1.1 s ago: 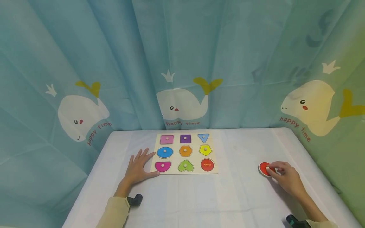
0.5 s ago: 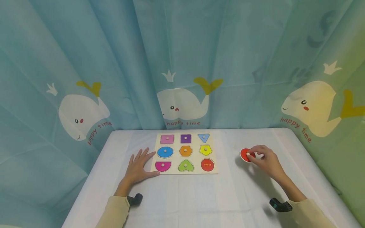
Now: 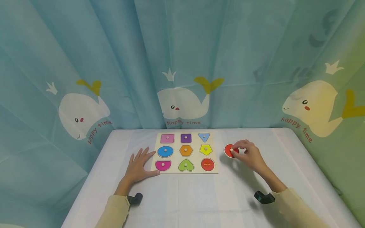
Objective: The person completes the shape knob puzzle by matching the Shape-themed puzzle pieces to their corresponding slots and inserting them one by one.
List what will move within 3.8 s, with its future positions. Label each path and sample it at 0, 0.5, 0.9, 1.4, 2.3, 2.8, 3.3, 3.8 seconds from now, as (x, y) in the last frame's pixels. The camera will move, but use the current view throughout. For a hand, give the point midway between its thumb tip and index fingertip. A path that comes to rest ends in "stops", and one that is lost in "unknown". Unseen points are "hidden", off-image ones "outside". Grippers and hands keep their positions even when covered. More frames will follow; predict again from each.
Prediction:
red circle puzzle piece: (232, 151) (216, 155) (209, 161) (208, 163) stops
right hand: (232, 152) (216, 156) (209, 162) (208, 165) (207, 165) (207, 163) (210, 148) (227, 133)

